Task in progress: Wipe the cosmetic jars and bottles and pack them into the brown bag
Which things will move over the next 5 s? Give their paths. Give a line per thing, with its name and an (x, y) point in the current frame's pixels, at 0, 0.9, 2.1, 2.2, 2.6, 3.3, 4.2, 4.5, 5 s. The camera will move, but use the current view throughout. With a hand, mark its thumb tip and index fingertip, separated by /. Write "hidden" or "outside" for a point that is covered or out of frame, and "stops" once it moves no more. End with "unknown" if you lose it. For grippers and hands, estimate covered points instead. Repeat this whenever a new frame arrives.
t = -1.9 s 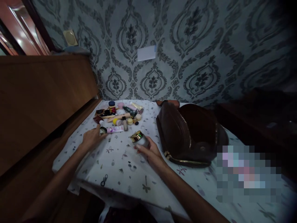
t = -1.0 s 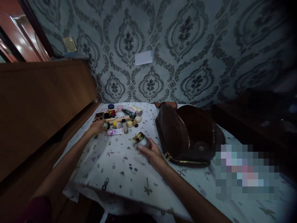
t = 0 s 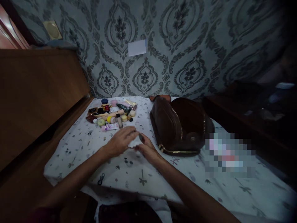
frosted jar with gold lid: (139, 139) (134, 135) (129, 141) (129, 142) (129, 141) (131, 140) (131, 142) (130, 142) (133, 140)
white wipe: (134, 142) hidden (123, 136) (122, 135) (126, 132) (125, 139) (123, 138) (123, 134) (127, 141)
right hand: (133, 142)/(134, 137) (131, 142)/(134, 130) (126, 147)/(129, 138) (126, 149)/(128, 138) (127, 147)/(128, 137) (133, 138)/(130, 140) (127, 146)/(129, 140) (127, 149)/(130, 136) (135, 135)/(132, 138)

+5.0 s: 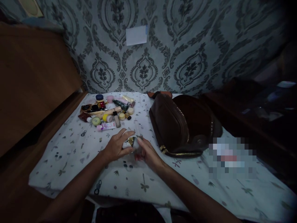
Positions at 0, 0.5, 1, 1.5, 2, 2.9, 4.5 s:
white wipe: (126, 144) (124, 141) (123, 141) (121, 136) (124, 139) (124, 139) (124, 144)
left hand: (134, 147)/(134, 133) (131, 140)/(133, 136) (129, 138)/(131, 136) (123, 129)/(124, 132) (134, 141)/(133, 129) (134, 144)/(135, 130) (130, 142)/(130, 141)
right hand: (136, 138)/(132, 140) (132, 145)/(132, 140) (133, 142)/(132, 141) (138, 137)/(133, 139) (138, 137)/(136, 136) (138, 137)/(134, 139) (135, 140)/(129, 148)

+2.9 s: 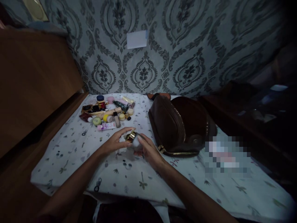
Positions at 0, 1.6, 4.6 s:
frosted jar with gold lid: (134, 139) (131, 146) (132, 139)
left hand: (133, 143)/(135, 129) (130, 141)/(130, 140) unknown
right hand: (137, 136)/(133, 138) (135, 139)/(129, 147) (136, 140)/(131, 131)

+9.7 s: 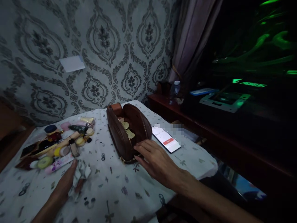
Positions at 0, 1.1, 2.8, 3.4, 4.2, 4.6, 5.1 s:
small jar with yellow lid: (61, 151) (61, 151) (81, 176) (92, 164) (90, 161) (90, 162) (87, 168)
white wipe: (80, 177) (20, 173) (72, 189) (80, 170) (83, 176) (80, 173) (74, 194)
left hand: (83, 162)/(80, 176) (23, 171)/(29, 165) (76, 164)/(83, 162) (83, 164)/(90, 154) (83, 168)/(86, 153) (82, 167)/(85, 158) (80, 159)/(81, 172)
right hand: (136, 155)/(133, 153) (120, 151)/(120, 148) (76, 191)/(77, 169) (79, 176)/(83, 163) (83, 162)/(83, 160) (82, 175)/(85, 162) (84, 180)/(72, 178)

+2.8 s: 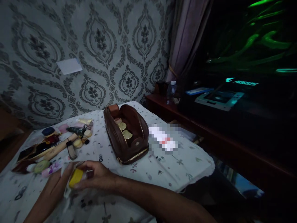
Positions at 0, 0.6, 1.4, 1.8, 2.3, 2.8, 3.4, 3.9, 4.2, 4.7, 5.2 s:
small jar with yellow lid: (78, 178) (89, 166) (88, 163) (88, 164) (84, 169) (79, 176) (90, 170) (91, 168) (86, 173) (86, 171) (89, 172)
white wipe: (69, 191) (76, 172) (80, 178) (77, 175) (70, 196) (69, 195) (68, 194) (73, 187) (70, 190) (69, 198) (76, 193)
left hand: (73, 165)/(80, 163) (79, 165)/(87, 156) (80, 169)/(83, 155) (79, 169)/(82, 159) (77, 161)/(78, 174) unknown
right hand: (72, 193)/(74, 171) (75, 178)/(80, 165) (80, 164)/(80, 161) (78, 177)/(82, 164) (81, 182)/(68, 179) (72, 190)/(69, 175) (75, 186)/(80, 169) (81, 177)/(80, 164) (75, 184)/(74, 170) (76, 183)/(78, 168) (79, 165)/(83, 180)

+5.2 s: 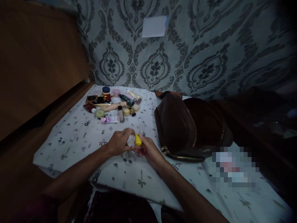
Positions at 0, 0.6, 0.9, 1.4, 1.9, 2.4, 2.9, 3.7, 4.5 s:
small jar with yellow lid: (135, 141) (133, 139) (131, 140) (133, 137) (135, 138) (136, 137) (140, 144) (214, 130) hidden
white wipe: (128, 151) (123, 150) (117, 153) (126, 142) (129, 151) (126, 136) (127, 136) (193, 181) hidden
left hand: (140, 145)/(135, 136) (132, 126)/(133, 136) (129, 123)/(133, 136) (123, 120)/(129, 123) (133, 127)/(133, 136) (130, 127)/(132, 126) (132, 131)/(140, 133) (182, 178)/(202, 158) (176, 175)/(199, 158)
right hand: (138, 133)/(134, 145) (132, 145)/(132, 135) (132, 147)/(132, 136) (134, 138)/(132, 132) (130, 144)/(134, 132) (132, 142)/(136, 136) (140, 154)/(138, 142) (209, 135)/(213, 125) (199, 147)/(192, 141)

